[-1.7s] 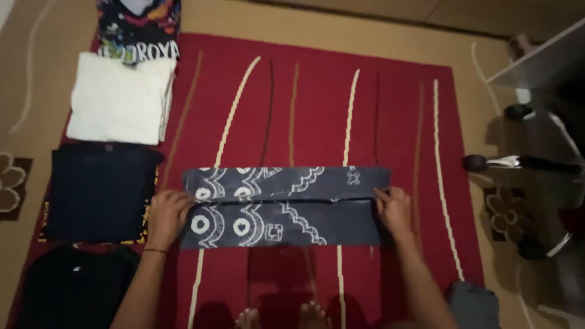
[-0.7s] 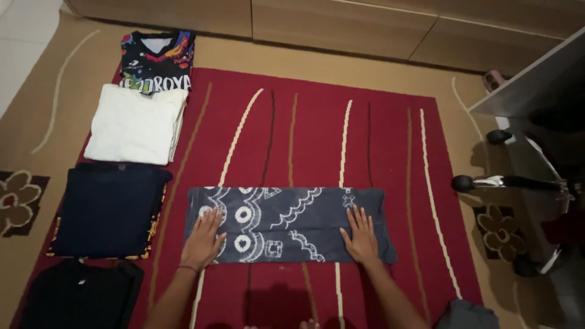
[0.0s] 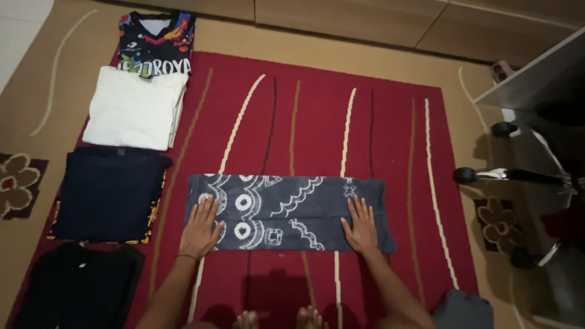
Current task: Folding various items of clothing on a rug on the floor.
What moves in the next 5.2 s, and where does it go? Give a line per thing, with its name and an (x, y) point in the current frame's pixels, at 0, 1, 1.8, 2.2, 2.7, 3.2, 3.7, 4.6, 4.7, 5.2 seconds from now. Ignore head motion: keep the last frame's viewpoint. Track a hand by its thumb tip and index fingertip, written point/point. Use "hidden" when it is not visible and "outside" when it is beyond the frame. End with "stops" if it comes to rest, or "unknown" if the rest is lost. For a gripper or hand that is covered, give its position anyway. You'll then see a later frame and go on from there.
blue-grey T-shirt with white pattern: (288, 213) (288, 213) (288, 213) (288, 213) (288, 213) (288, 213) (282, 230) (289, 228) (289, 230) (313, 226)
left hand: (223, 222)/(215, 198) (223, 222)/(215, 198) (211, 224)/(212, 211) (223, 197)/(218, 190) (209, 217)/(185, 207) (210, 209)/(180, 211) (200, 209)/(184, 215) (206, 209)/(187, 213) (207, 212)/(192, 215) (262, 202)/(249, 182)
right hand: (342, 218)/(350, 198) (344, 217)/(351, 198) (340, 229)/(342, 216) (296, 215)/(301, 206) (277, 232)/(282, 211) (275, 227)/(283, 211) (277, 222)/(283, 214) (310, 245)/(305, 220) (323, 251)/(316, 224) (322, 233)/(324, 217)

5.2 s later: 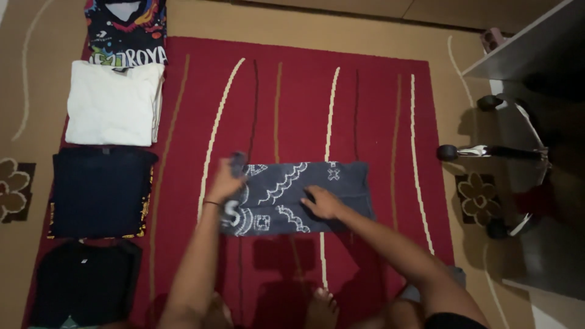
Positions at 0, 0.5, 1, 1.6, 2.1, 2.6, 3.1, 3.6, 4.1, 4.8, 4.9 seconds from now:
blue-grey T-shirt with white pattern: (292, 196) (308, 189) (311, 189) (307, 187) (308, 186) (332, 184) (348, 188) (346, 190) (362, 177) (334, 178) (334, 176)
left hand: (245, 176)/(232, 157) (276, 194)/(275, 180) (276, 194)/(283, 190) (256, 182)/(241, 181) (259, 184)/(247, 177) (317, 192)/(312, 168) (326, 207)/(311, 194) (329, 204)/(319, 197) (347, 205)/(360, 181) (313, 184)/(292, 173) (316, 180)/(300, 175)
right hand: (302, 202)/(305, 188) (283, 189)/(291, 180) (285, 185)/(290, 170) (282, 180)/(288, 166) (290, 184)/(299, 163) (323, 171)/(327, 163) (364, 181)/(375, 174) (364, 185)/(371, 176) (363, 167)/(350, 177) (351, 173)/(351, 167) (351, 173)/(351, 165)

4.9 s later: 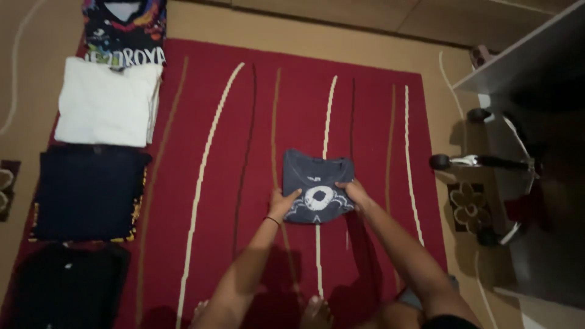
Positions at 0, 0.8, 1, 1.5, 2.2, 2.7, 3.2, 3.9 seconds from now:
blue-grey T-shirt with white pattern: (318, 187) (249, 161) (202, 145) (128, 82) (107, 40) (103, 47) stops
left hand: (301, 191)/(285, 186) (220, 168)/(232, 164) (168, 151)/(173, 143) (93, 84)/(86, 74) (82, 67)/(58, 60) (103, 81)/(83, 67) (171, 110)/(155, 94) (169, 105)/(155, 87)
right hand: (335, 183)/(336, 176) (277, 155)/(279, 138) (239, 139)/(243, 118) (168, 84)/(174, 69) (154, 84)/(165, 76) (160, 92)/(167, 74) (215, 111)/(218, 88) (206, 106)/(215, 88)

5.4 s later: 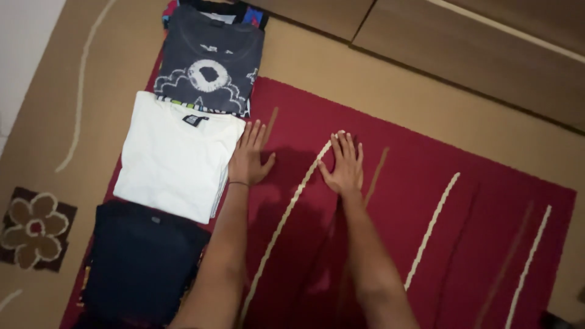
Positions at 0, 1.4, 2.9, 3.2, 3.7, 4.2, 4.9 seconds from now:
left hand: (272, 153)/(262, 122) (301, 252)/(287, 223) outside outside outside unknown
right hand: (317, 160)/(334, 133) (349, 281)/(370, 257) outside outside outside outside (534, 295)/(534, 281)

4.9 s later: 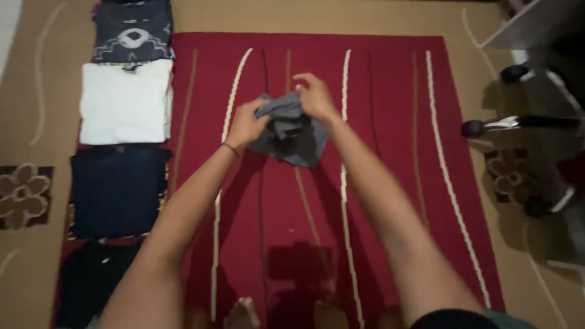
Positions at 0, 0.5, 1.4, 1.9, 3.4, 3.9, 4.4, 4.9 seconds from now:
plain grey shirt: (288, 130) (267, 146) (262, 146) (265, 156) (263, 142) (256, 146) (261, 123) (252, 135)
left hand: (270, 117)/(272, 104) (263, 108)/(253, 99) (228, 91)/(225, 82) (240, 108)/(228, 110) (243, 84)/(248, 66) (220, 109)/(228, 65) (169, 71)/(174, 61) (169, 73)/(149, 33)
right hand: (296, 84)/(294, 77) (275, 127)/(273, 107) (295, 102)/(298, 105) (303, 105)/(305, 103) (299, 102)/(304, 84) (294, 121)/(296, 85) (329, 65)/(318, 54) (364, 19)/(349, 13)

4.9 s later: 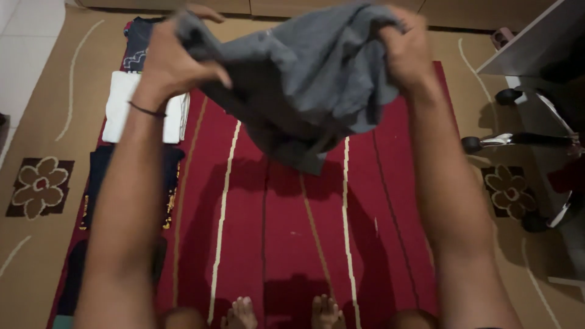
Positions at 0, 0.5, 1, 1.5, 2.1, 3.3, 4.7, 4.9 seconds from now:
plain grey shirt: (297, 82) (299, 68) (299, 87) (301, 97) (288, 148) (294, 146) (306, 90) (305, 68)
left hand: (222, 62)/(211, 30) (214, 46)/(209, 22) (168, 62)/(168, 53) (206, 56)/(203, 51) (284, 99)/(295, 85) (227, 133)/(223, 120) (119, 53)/(117, 34) (69, 26)/(61, 9)
right hand: (377, 27)/(364, 22) outside (470, 5)/outside (465, 51)/(455, 49) (308, 137)/(302, 121) (373, 120)/(364, 109) (532, 68)/(556, 43) (581, 45)/(584, 28)

